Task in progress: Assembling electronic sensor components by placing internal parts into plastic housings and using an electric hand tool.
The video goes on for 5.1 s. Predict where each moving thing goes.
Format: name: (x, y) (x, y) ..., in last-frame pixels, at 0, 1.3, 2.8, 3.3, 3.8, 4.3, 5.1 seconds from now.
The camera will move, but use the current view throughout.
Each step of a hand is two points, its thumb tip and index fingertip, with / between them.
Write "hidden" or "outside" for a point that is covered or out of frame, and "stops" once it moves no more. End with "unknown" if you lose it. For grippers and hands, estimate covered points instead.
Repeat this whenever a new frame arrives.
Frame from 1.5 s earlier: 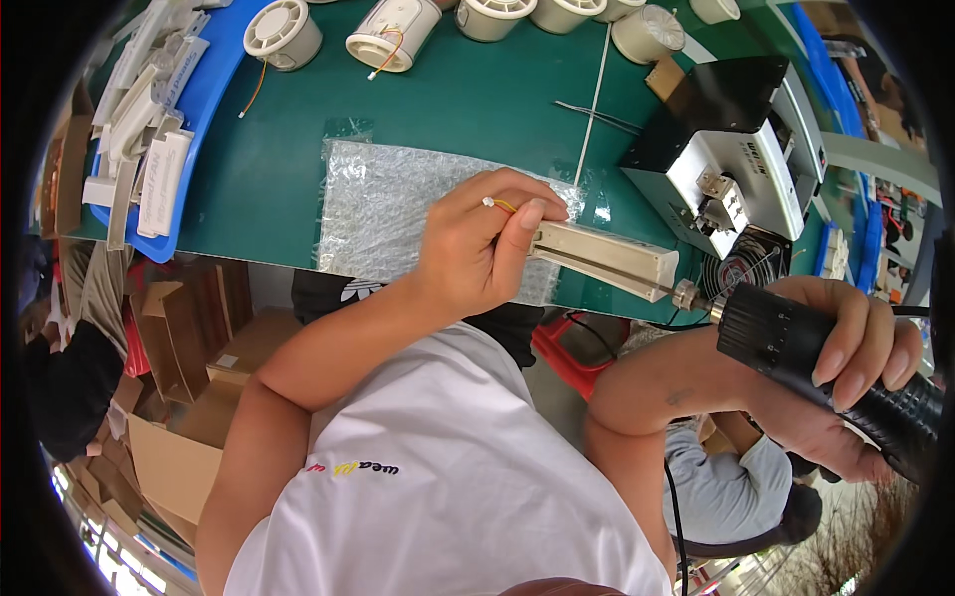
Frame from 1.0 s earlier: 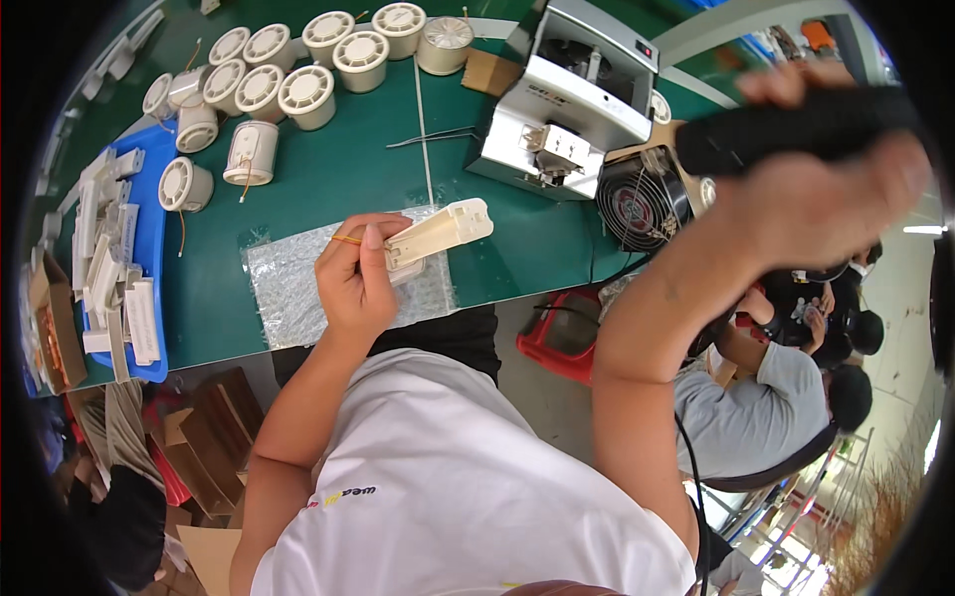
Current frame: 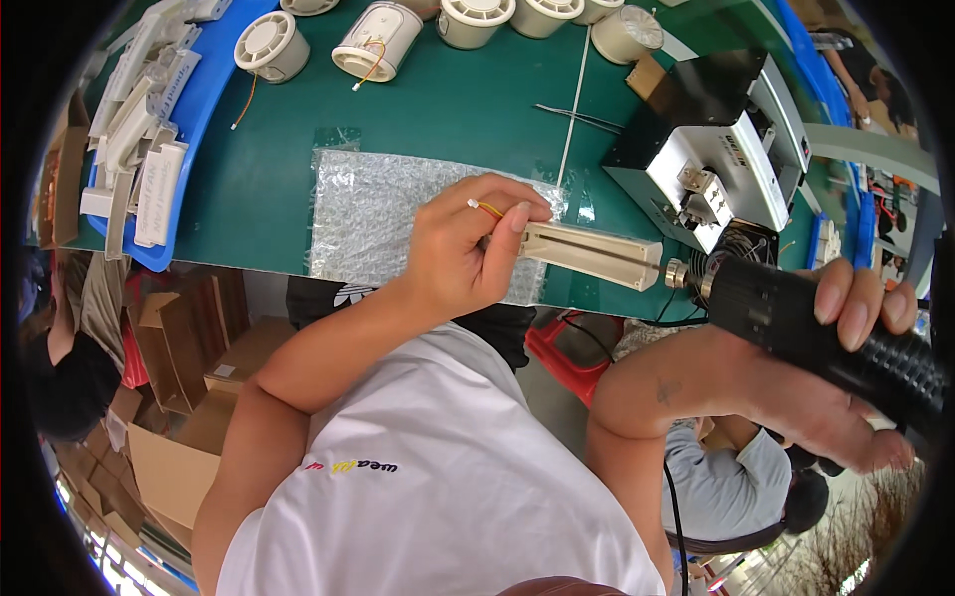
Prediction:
black electric screwdriver: (813, 331) (894, 331) (903, 295) stops
white cylindrical fan head: outside outside (319, 290) (454, 264) (429, 245) (442, 250) (477, 261)
long white plastic handle shell: hidden hidden (629, 202) (588, 239) (513, 238) stops
left hand: (521, 204)/(536, 215) outside (371, 197)/(380, 185) (503, 278)/(491, 171) (478, 268)/(464, 197) (474, 275)/(475, 208) (469, 266)/(460, 243)
right hand: (883, 484)/(899, 314) (916, 363)/(917, 368) (646, 243)/(620, 164) (553, 259)/(575, 204) (476, 258)/(500, 165) (464, 271)/(487, 187) (516, 274)/(551, 233)

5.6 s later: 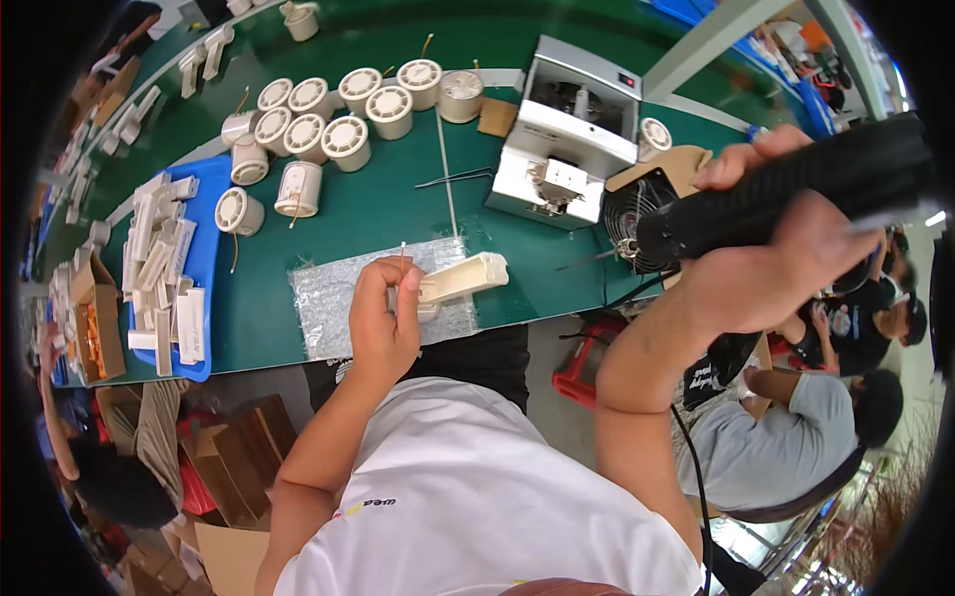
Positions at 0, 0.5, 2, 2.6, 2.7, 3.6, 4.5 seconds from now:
black electric screwdriver: (783, 191) (681, 122) (709, 102) (629, 186) (592, 173) (741, 180) (590, 171)
white cylindrical fan head: (418, 302) (410, 309) (404, 280) (407, 282) (405, 282) (406, 277) (411, 275)
long white plastic handle shell: (463, 279) (445, 282) (440, 247) (431, 247) (432, 249) (433, 235) (441, 249)
left hand: (418, 280)/(411, 284) (382, 277)/(386, 285) (378, 249)/(378, 255) (369, 253)/(375, 260) (368, 256)/(374, 262) (379, 245)/(379, 253) (382, 255)/(380, 265)
right hand: (833, 206)/(812, 128) (800, 92)/(723, 41) (803, 67)/(791, 39) (780, 142)/(661, 73) (760, 136)/(634, 66) (891, 249)/(818, 104) (838, 226)/(634, 54)

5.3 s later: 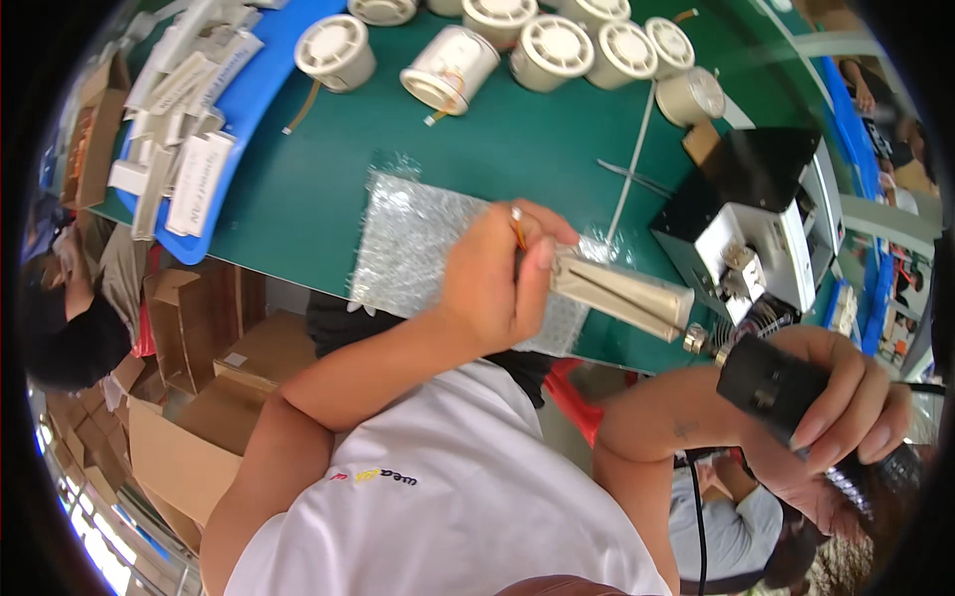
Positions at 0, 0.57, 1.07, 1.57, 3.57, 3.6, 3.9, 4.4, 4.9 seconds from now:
black electric screwdriver: (806, 410) (872, 470) (890, 439) (908, 402) stops
white cylindrical fan head: (555, 268) (493, 54) outside stops
long white plastic handle shell: (622, 295) (614, 48) outside stops
white cylindrical fan head: outside outside outside hidden (515, 281) (515, 281) (513, 275) (511, 263) (528, 288)
long white plastic handle shell: hidden hidden hidden (205, 41) (586, 281) (587, 284) (588, 282) (570, 285) (597, 306)
left hand: (551, 244)/(533, 242) (502, 93)/(520, 18) outside unknown

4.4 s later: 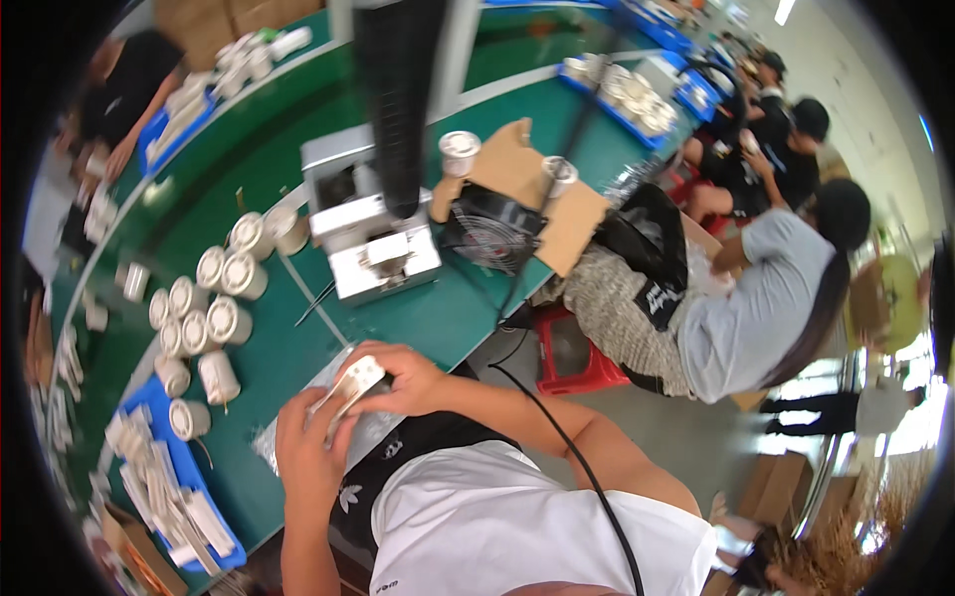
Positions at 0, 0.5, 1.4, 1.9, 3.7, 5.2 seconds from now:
black electric screwdriver: (397, 97) (397, 97) (532, 113) (493, 113) (445, 97) (492, 145)
white cylindrical fan head: (337, 405) (351, 415) (321, 414) (320, 418) (311, 422) (309, 417)
long white plastic handle shell: (355, 383) (371, 391) (307, 386) (306, 395) (299, 395) (299, 390)
left hand: (353, 423)/(339, 402) (355, 401)/(344, 403) (302, 409)/(306, 377) (302, 411)/(312, 384) (300, 416)/(315, 414) (314, 405)/(319, 405)
right hand: (355, 409)/(344, 385) (380, 203)/(502, 79) (478, 86)/(408, 105) (403, 108)/(385, 118) (388, 48)/(374, 37) (437, 153)/(439, 85)

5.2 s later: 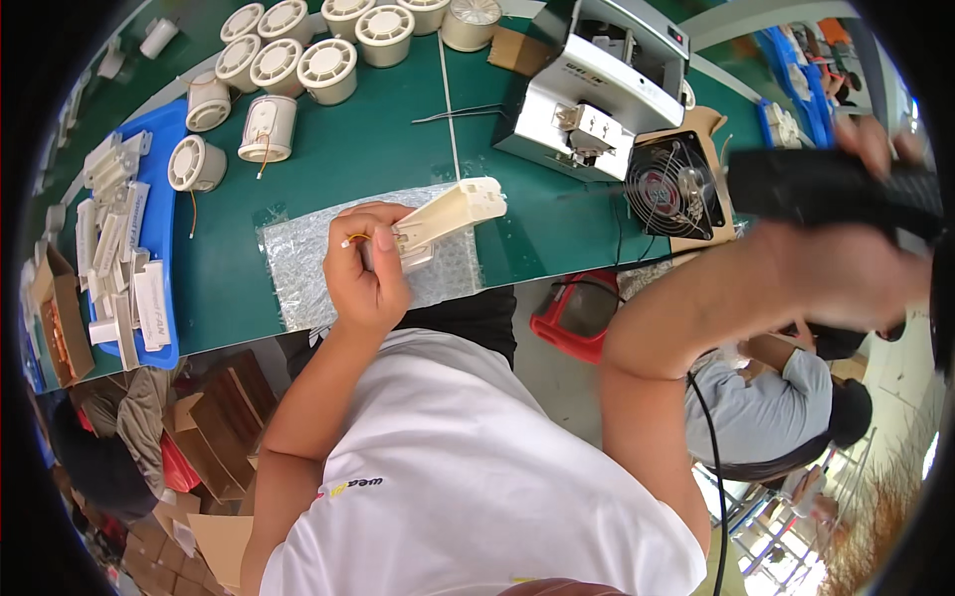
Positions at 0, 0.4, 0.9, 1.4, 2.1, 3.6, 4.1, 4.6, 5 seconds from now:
black electric screwdriver: (833, 189) (775, 93) (696, 202) (691, 233) (850, 221) (807, 103) stops
white cylindrical fan head: (410, 250) (418, 250) hidden hidden (284, 7) outside stops
long white plastic handle shell: (448, 213) (461, 216) (442, 238) (441, 236) outside outside stops
white cylindrical fan head: (243, 25) (243, 25) (243, 25) (243, 25) (243, 25) (161, 231) (337, 273) (369, 251) (380, 237)
long white plastic handle shell: hidden hidden hidden hidden hidden (373, 257) (441, 286) (423, 261) (442, 227)
left hand: (384, 227)/(387, 229) (396, 223)/(413, 209) (409, 232)/(427, 218) (416, 235)/(434, 223) (347, 23)/outside (226, 186)/(192, 167) (370, 251)/(341, 217) (423, 277)/(387, 204) (422, 257)/(397, 194)

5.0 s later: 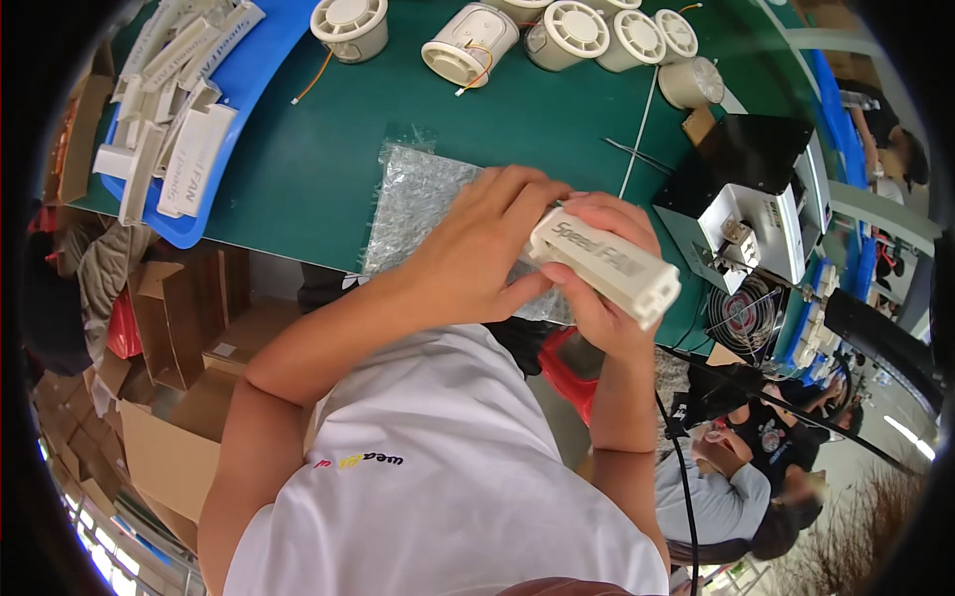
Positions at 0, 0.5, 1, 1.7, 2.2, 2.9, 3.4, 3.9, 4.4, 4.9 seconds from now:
black electric screwdriver: (885, 340) (885, 340) (885, 340) (885, 340) (887, 399) (855, 373) (817, 367) (828, 391) (888, 319) (862, 424)
white cylindrical fan head: (540, 238) (534, 237) (524, 233) (542, 239) (549, 268) (552, 264) (559, 264) stops
long white plastic handle shell: (606, 265) (625, 277) (609, 278) (589, 256) (593, 264) (603, 269) (616, 279) (620, 275) (608, 253) (613, 252)
left hand: (550, 271)/(566, 201) (551, 285)/(559, 205) (547, 290)/(559, 207) (551, 285)/(558, 256) (559, 230)/(554, 231) (551, 213)/(549, 217) (553, 219)/(545, 222) (566, 220)/(560, 221) (562, 211)/(556, 219) (557, 209)/(555, 213)
right hand: (527, 277)/(572, 215) (572, 269)/(595, 235) (555, 264)/(579, 228) (541, 274)/(577, 233) (885, 402)/(902, 368) (882, 451)/(891, 360) (859, 507)/(878, 360) (845, 519)/(890, 358) (922, 344)/(935, 341) unknown

